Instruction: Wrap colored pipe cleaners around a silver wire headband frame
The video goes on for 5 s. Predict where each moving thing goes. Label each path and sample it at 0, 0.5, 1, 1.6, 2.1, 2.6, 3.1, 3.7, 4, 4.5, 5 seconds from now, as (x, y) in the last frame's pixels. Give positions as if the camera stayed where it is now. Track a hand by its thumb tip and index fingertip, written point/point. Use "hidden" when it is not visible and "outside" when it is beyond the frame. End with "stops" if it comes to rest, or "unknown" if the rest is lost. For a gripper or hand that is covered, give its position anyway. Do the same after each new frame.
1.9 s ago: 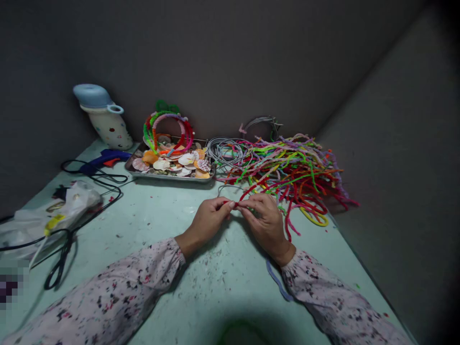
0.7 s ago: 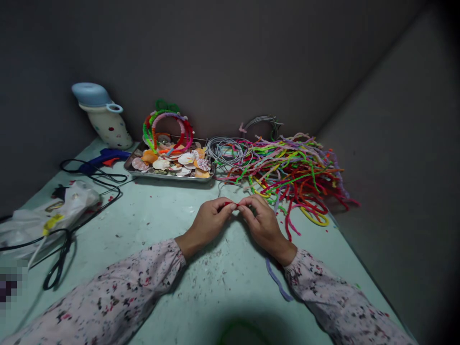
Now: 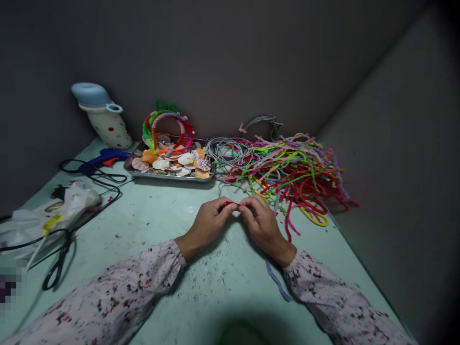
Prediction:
red pipe cleaner: (234, 204) (233, 204) (236, 205) (234, 212) (233, 212) (237, 212) (243, 207) (243, 204) stops

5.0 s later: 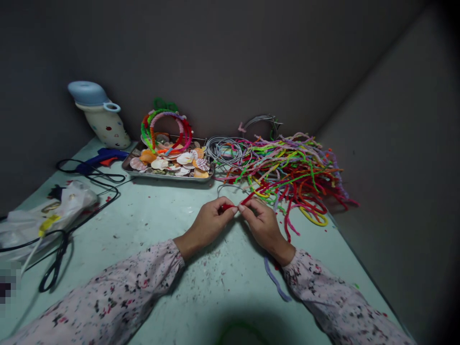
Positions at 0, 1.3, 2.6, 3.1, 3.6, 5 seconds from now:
red pipe cleaner: (243, 202) (235, 204) (235, 205) (235, 204) (233, 204) (234, 208)
left hand: (237, 208)/(236, 214) (230, 204)/(232, 209) (231, 204)/(233, 210) (232, 203)/(234, 209) (239, 208)/(242, 208) (235, 201)/(232, 212)
right hand: (241, 206)/(241, 213) (239, 208)/(238, 204) (239, 208)/(238, 206) (240, 206)/(239, 206) (241, 207)/(238, 206) (244, 206)/(240, 203)

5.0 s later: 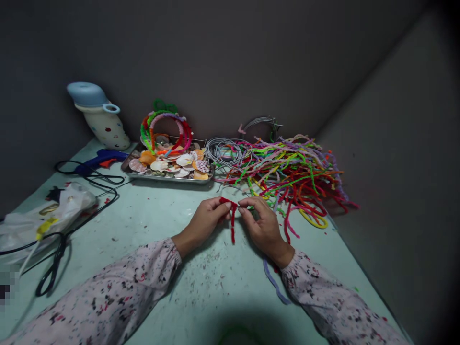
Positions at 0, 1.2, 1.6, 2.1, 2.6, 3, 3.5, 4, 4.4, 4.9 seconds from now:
red pipe cleaner: (233, 211) (232, 212) (232, 211) (236, 211) (242, 206) (241, 205) (241, 206) (240, 205) (237, 208) (236, 203)

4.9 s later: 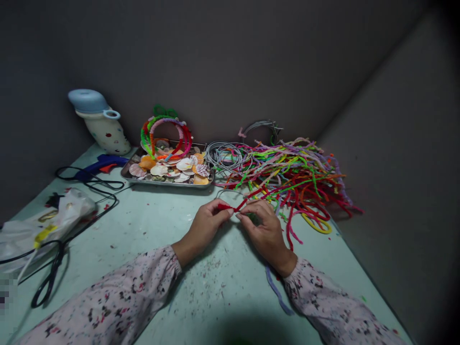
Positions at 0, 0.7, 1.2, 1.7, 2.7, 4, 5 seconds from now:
red pipe cleaner: (236, 209) (238, 209) (238, 210) (237, 210) (236, 212) (238, 216) (237, 219)
left hand: (234, 211)/(232, 214) (232, 207)/(234, 218) (233, 207)/(233, 219) (233, 208)/(233, 219) (233, 209)/(233, 220) (234, 211)/(232, 223) (239, 213)/(235, 220)

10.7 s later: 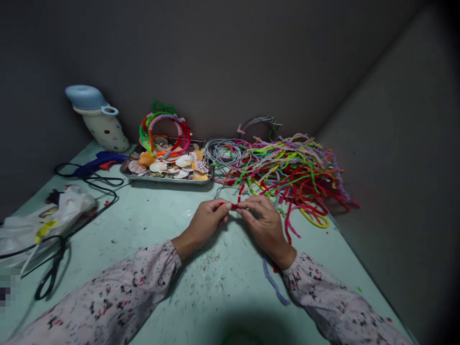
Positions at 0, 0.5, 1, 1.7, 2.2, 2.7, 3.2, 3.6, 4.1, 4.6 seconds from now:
red pipe cleaner: (236, 206) (237, 206) (236, 206) (236, 207) (237, 209) (237, 210) stops
right hand: (240, 209)/(237, 205) (240, 210)/(238, 205) (240, 209)/(238, 204) (240, 209)/(239, 210) (242, 209)/(241, 212) (241, 209)/(240, 212) (241, 208)/(241, 214) (241, 209)/(240, 215) (243, 211)/(242, 205) (243, 211)/(240, 210)

